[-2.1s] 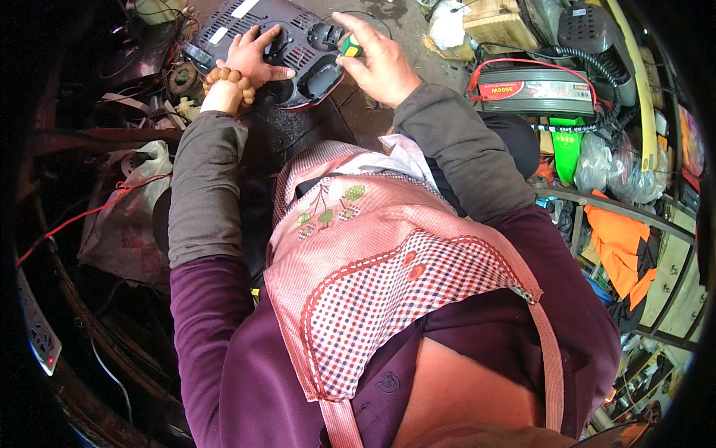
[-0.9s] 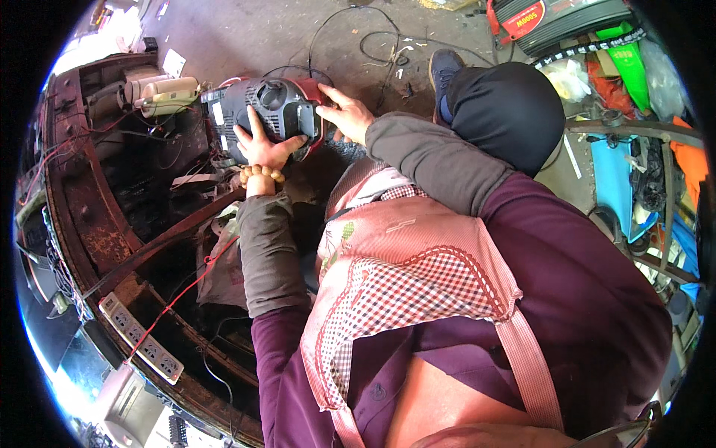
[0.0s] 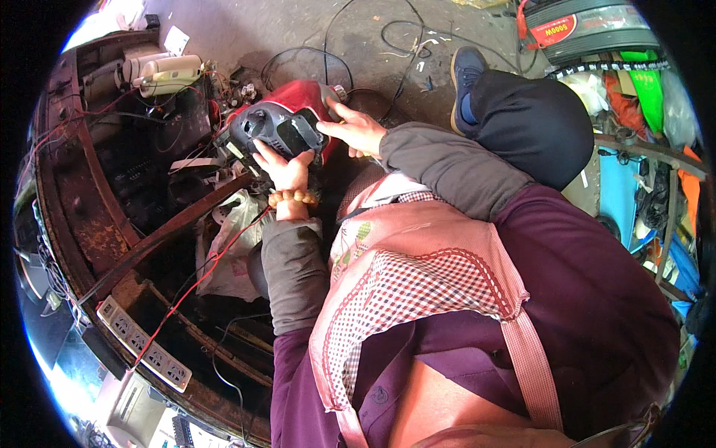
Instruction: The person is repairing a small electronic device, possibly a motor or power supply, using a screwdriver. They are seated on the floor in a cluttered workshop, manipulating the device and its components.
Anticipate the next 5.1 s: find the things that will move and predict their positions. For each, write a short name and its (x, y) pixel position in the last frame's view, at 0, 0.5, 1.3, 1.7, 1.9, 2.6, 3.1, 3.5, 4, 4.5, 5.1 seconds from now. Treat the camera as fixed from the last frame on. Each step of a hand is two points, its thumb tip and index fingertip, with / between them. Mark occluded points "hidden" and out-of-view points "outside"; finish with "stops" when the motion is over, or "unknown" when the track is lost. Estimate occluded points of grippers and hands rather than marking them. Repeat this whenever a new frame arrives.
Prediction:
red and grey canister vacuum cleaner: (280, 125) (291, 131) (289, 133) (292, 133) (290, 136) (289, 139) (291, 131) (288, 135) (287, 134) (289, 133) (295, 138)
green and yellow screwdriver: hidden hidden hidden (332, 124) (331, 127) (327, 131) hidden hidden hidden (307, 138) (328, 139)
left hand: (312, 152)/(252, 141) (309, 159)/(271, 158) (326, 171)/(297, 159) (325, 173)/(296, 165) (325, 172)/(296, 166) (328, 159)/(298, 159) (301, 155)/(252, 152) (286, 147)/(255, 139) (285, 145)/(262, 149) (287, 146)/(260, 148) (286, 143)/(259, 135)
right hand: (319, 127)/(333, 100) (315, 141)/(316, 112) (317, 142)/(305, 132) (312, 137)/(309, 116) (318, 146)/(308, 115) (314, 152)/(315, 122) (304, 150)/(314, 117) (303, 150)/(276, 122) (305, 151)/(280, 122) (306, 148)/(280, 125) (311, 154)/(309, 115)

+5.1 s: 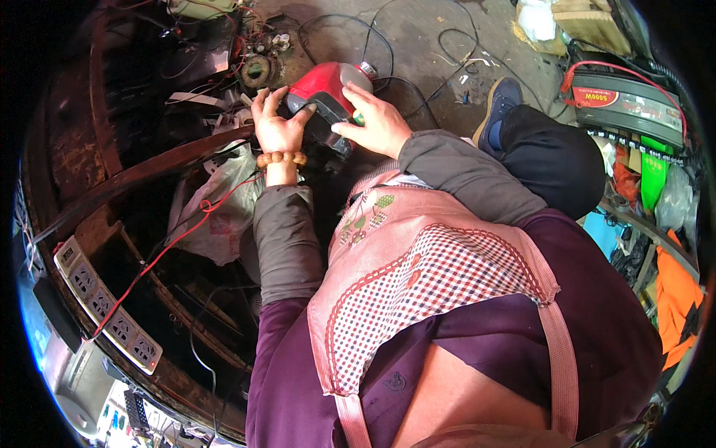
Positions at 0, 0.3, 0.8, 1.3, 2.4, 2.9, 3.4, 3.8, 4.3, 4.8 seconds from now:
red and grey canister vacuum cleaner: (322, 105) (320, 107) (321, 106) (314, 79) (333, 57) (336, 52) stops
green and yellow screwdriver: (358, 118) (348, 112) (390, 111) (431, 113) (444, 74) (456, 77) (453, 76) (433, 86) hidden hidden
left hand: (310, 108)/(285, 89) (311, 105)/(284, 88) (331, 99)/(305, 79) (383, 60)/(345, 7) (394, 124)/(374, 71) (394, 123)/(384, 72) (396, 121)/(388, 72) (398, 122)/(388, 71) (396, 109)/(391, 70) (394, 107)/(393, 72)
right hand: (336, 127)/(346, 87) (332, 120)/(346, 101) (340, 105)/(344, 70) (395, 69)/(399, 43) (428, 77)/(436, 55) (443, 79)/(453, 60) (442, 78)/(450, 60) (431, 91)/(424, 66) (431, 89)/(430, 54) (435, 90)/(432, 59)

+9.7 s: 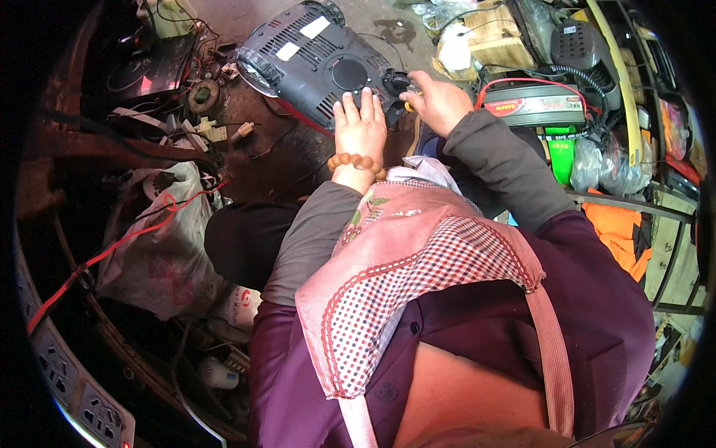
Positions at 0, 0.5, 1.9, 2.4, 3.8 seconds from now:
red and grey canister vacuum cleaner: (320, 65) (322, 64) (321, 65) (305, 66) (313, 63)
green and yellow screwdriver: (408, 105) (414, 105) (413, 101) (315, 55) (274, 77)
left hand: (373, 122)/(373, 96) (372, 123)/(373, 96) (372, 123)/(372, 99) (378, 126)/(374, 102) (358, 132)/(375, 124)
right hand: (406, 100)/(407, 76) (405, 101)/(408, 76) (406, 103)/(411, 79) (305, 62)/(305, 36) (274, 73)/(246, 45)

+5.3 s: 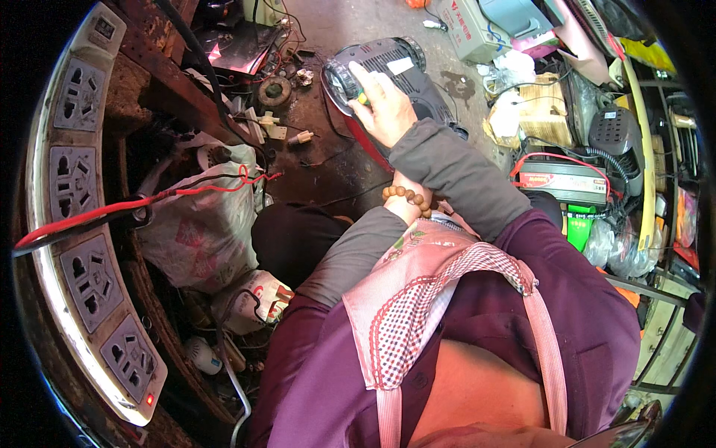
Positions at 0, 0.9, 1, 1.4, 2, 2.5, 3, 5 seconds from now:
red and grey canister vacuum cleaner: (386, 95) (388, 94) (387, 92) (385, 91) (394, 91) stops
green and yellow screwdriver: (361, 100) (356, 101) (357, 95) (358, 100) (352, 101) (360, 95) (359, 104) (378, 83)
left hand: (386, 184)/(396, 191) (385, 188)/(393, 196) (384, 190)/(391, 198) (384, 191)/(393, 198) (375, 192)/(384, 197) (372, 190)/(381, 197) (372, 192)/(380, 198) (411, 184)/(415, 167)
right hand: (359, 105)/(352, 69) (358, 100)/(341, 68) (360, 103)/(344, 67) (356, 105)/(346, 68) (352, 111)/(340, 72) (355, 107)/(347, 67) (354, 105)/(343, 69) (371, 88)/(373, 59)

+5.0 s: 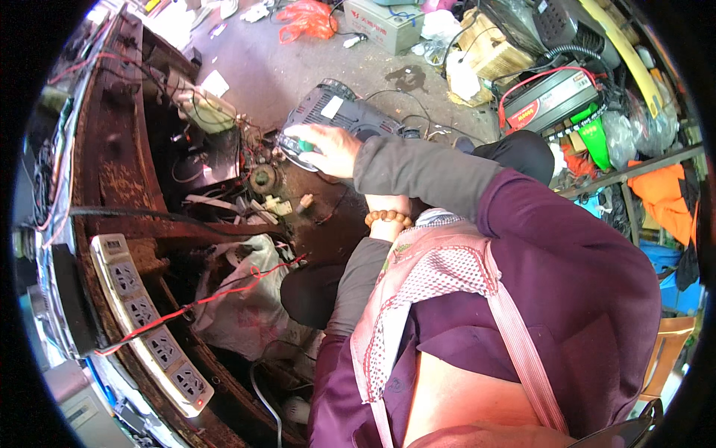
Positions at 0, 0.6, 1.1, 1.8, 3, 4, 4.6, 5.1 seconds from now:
red and grey canister vacuum cleaner: (341, 123) (349, 141) (347, 138) (346, 138) (341, 144) (340, 145) (345, 141) (347, 144)
green and yellow screwdriver: (304, 146) (439, 86) hidden hidden (394, 104) (398, 105) (421, 146) hidden
left hand: (403, 194)/(398, 178) (394, 199)/(374, 165) (382, 205)/(370, 153) (381, 201)/(375, 162) (384, 210)/(377, 168) (384, 209)/(380, 167) (384, 202)/(379, 166) (387, 208)/(378, 160)
right hand: (304, 152)/(287, 133) (439, 82)/(440, 85) (411, 97)/(410, 97) (394, 96)/(396, 96) (378, 104)/(372, 105) (378, 100)/(375, 102) (419, 133)/(419, 132) (408, 125)/(408, 126)

